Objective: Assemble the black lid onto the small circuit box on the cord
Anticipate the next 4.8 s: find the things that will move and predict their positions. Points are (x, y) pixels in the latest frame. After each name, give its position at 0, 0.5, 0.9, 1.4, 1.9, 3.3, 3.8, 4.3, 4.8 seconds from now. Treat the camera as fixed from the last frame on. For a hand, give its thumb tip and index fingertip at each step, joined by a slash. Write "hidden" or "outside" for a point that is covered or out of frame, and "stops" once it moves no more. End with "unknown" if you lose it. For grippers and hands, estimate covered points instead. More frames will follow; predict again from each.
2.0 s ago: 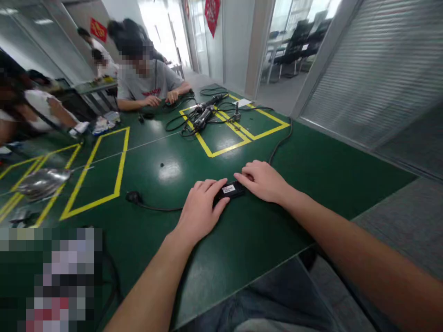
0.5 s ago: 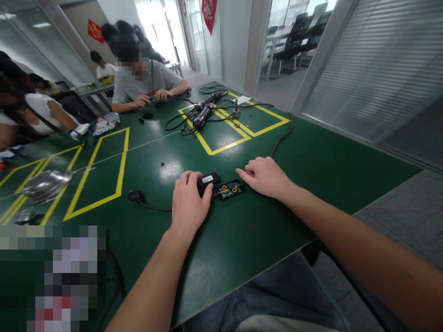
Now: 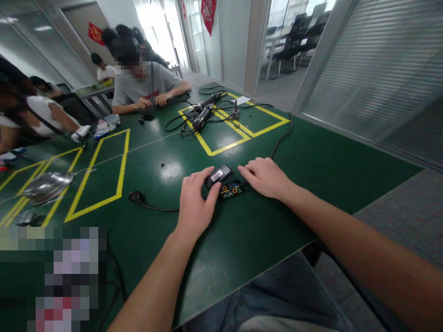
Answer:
black lid with white label: (218, 175) (232, 186) (231, 186) (206, 179) stops
left hand: (215, 184)/(216, 170) (227, 194)/(232, 183) (227, 195)/(230, 184) (202, 186)/(202, 179) (210, 185)/(205, 198) stops

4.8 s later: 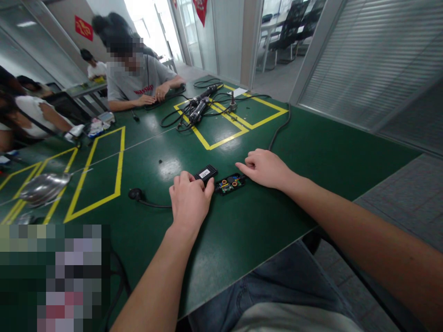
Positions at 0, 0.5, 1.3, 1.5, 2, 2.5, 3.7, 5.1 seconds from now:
black lid with white label: (205, 173) (205, 173) (223, 172) (231, 178) (230, 180) (231, 180) (206, 173) (208, 173)
left hand: (209, 180)/(205, 193) (209, 180)/(206, 195) (220, 181)/(222, 168) (228, 189)/(231, 175) (228, 190)/(231, 175) (228, 191)/(231, 176) (206, 179)/(205, 183) (216, 180)/(210, 192)

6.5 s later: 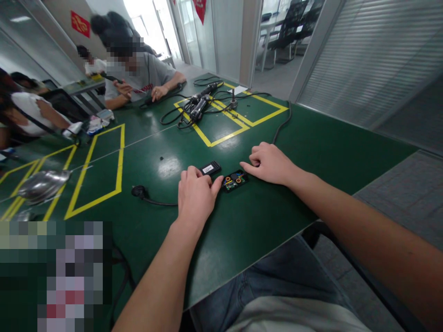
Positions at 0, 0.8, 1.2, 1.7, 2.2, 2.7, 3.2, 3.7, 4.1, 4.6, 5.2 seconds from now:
black lid with white label: (208, 169) (216, 164) (235, 175) (236, 175) (234, 176) (234, 176) (229, 171) stops
left hand: (218, 179)/(212, 189) (211, 174)/(212, 164) (229, 187)/(235, 177) (229, 187)/(236, 177) (228, 188)/(230, 168) (229, 189)/(231, 169) (225, 181)/(224, 174) (223, 181)/(222, 169) stops
right hand: (237, 165)/(260, 170) (238, 165)/(256, 169) (236, 164)/(255, 169) (235, 165)/(255, 170) (235, 166)/(256, 169) (235, 165)/(255, 170) (235, 177)/(231, 168) stops

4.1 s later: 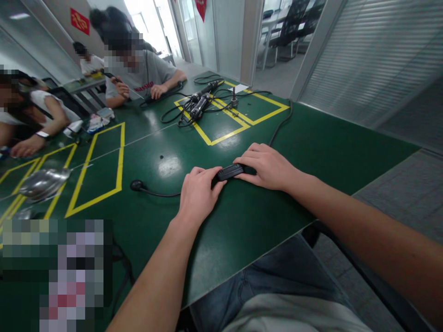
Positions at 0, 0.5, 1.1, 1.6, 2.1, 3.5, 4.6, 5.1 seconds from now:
black lid with white label: (229, 169) (228, 170) (228, 170) (230, 169) (230, 169) (207, 166) stops
left hand: (222, 181)/(223, 170) (222, 181)/(223, 170) (222, 180)/(223, 169) (223, 181)/(224, 167) (222, 180)/(224, 168) (209, 173)/(206, 183) (216, 174)/(208, 188) (216, 174)/(209, 185)
right hand: (234, 175)/(233, 167) (234, 177)/(232, 167) (233, 176)/(232, 166) (234, 175)/(231, 166) (234, 176)/(232, 167) (238, 162)/(250, 171) (239, 165)/(256, 170) (239, 164)/(255, 170)

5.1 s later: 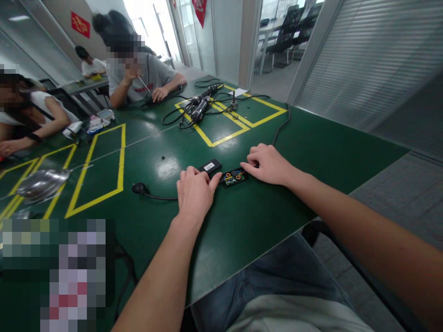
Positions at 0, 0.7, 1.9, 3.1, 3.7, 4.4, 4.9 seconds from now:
black lid with white label: (210, 166) (211, 167) (235, 173) (210, 167) (212, 167) (212, 167) (224, 163)
left hand: (217, 175)/(210, 186) (207, 173)/(207, 163) (228, 183)/(233, 171) (216, 174)/(212, 186) (216, 173)/(212, 188) (215, 174)/(207, 175) (219, 173)/(223, 160)
right hand: (239, 165)/(256, 171) (237, 162)/(255, 171) (234, 163)/(251, 170) (235, 161)/(253, 171) (239, 155)/(254, 170) (236, 159)/(255, 171) (238, 156)/(252, 169)

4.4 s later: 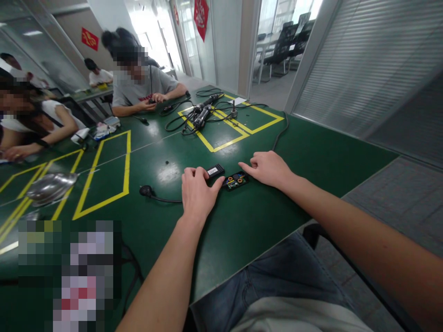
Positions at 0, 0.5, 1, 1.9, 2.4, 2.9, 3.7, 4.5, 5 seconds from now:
black lid with white label: (213, 172) (225, 168) (236, 178) (216, 169) (211, 172) (212, 172) (212, 172) (239, 180) (240, 179)
left hand: (217, 178)/(209, 179) (221, 177)/(224, 164) (231, 186)/(236, 175) (212, 177)/(210, 174) (216, 177)/(214, 187) (219, 177)/(216, 190) (215, 178)/(211, 174) (236, 190)/(241, 179) (236, 192)/(242, 179)

